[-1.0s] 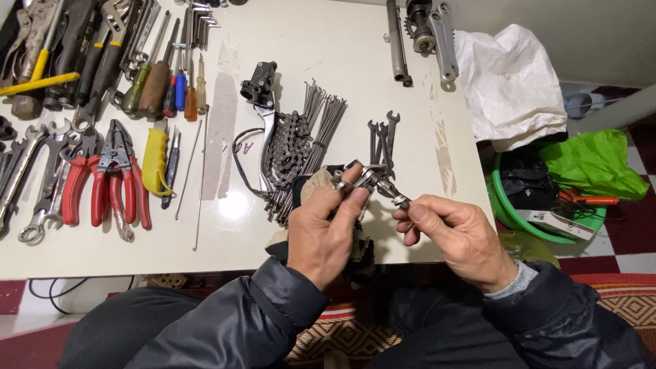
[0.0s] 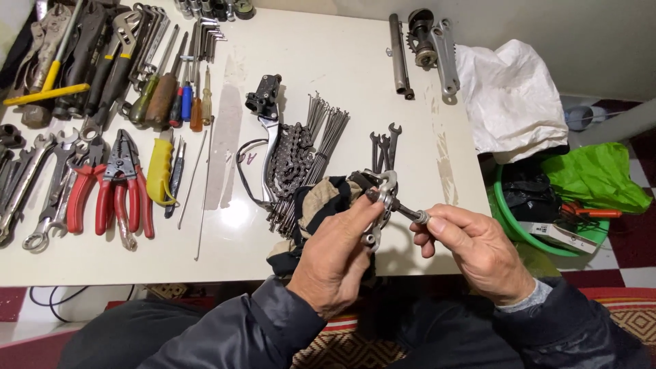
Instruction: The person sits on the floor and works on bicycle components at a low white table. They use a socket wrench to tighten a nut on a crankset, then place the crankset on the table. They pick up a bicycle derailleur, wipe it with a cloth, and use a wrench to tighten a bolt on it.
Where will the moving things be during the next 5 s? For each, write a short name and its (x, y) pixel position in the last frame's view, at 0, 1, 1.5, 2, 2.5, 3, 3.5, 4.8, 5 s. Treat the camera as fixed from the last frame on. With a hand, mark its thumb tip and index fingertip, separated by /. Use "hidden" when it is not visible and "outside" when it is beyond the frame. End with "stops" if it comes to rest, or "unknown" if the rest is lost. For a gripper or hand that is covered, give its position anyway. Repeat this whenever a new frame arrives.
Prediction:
silver bicycle brake caliper: (381, 203) (340, 235) (315, 238) (307, 223) (309, 221) (307, 217) (296, 206) (351, 158) (349, 159)
small dark open-end wrench: (375, 155) (375, 155) (375, 155) (364, 156) (364, 159) (353, 160) (359, 160) (402, 182) (396, 185)
left hand: (361, 248)/(373, 205) (332, 202)/(344, 211) (338, 210)/(337, 206) (328, 194)/(324, 187) (338, 196)/(323, 193) (337, 198)/(322, 195) (319, 181)/(308, 175) (361, 192)/(349, 158) (361, 193)/(347, 162)
right hand: (430, 220)/(412, 231) (374, 163)/(386, 167) (359, 165)/(369, 166) (363, 169)/(370, 176) (355, 170)/(369, 154) (348, 174)/(353, 166) (354, 172)/(341, 157) (389, 189)/(382, 200) (385, 195)/(377, 205)

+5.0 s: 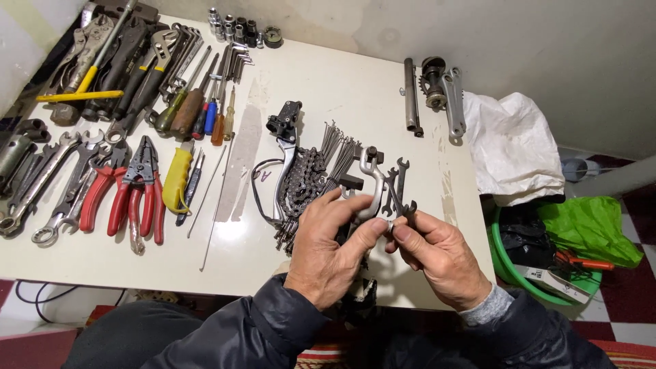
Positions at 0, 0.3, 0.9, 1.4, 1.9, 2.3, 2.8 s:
silver bicycle brake caliper: (371, 193) (355, 209) (376, 214) (380, 217) (378, 223) (376, 230) (372, 265)
small dark open-end wrench: (406, 219) (390, 233) (406, 223) (403, 219) (402, 226) (401, 232) (414, 238)
left hand: (380, 226)/(367, 195) (366, 206)/(360, 193) (387, 229)/(385, 203) (403, 244)/(388, 197) (398, 249)/(382, 207) (383, 237)/(384, 207) (396, 260)/(403, 264)
right hand: (398, 229)/(389, 237) (384, 240)/(371, 230) (409, 217)/(403, 198) (401, 225)/(400, 211) (396, 235)/(394, 224) (397, 242)/(395, 227) (416, 241)/(410, 228)

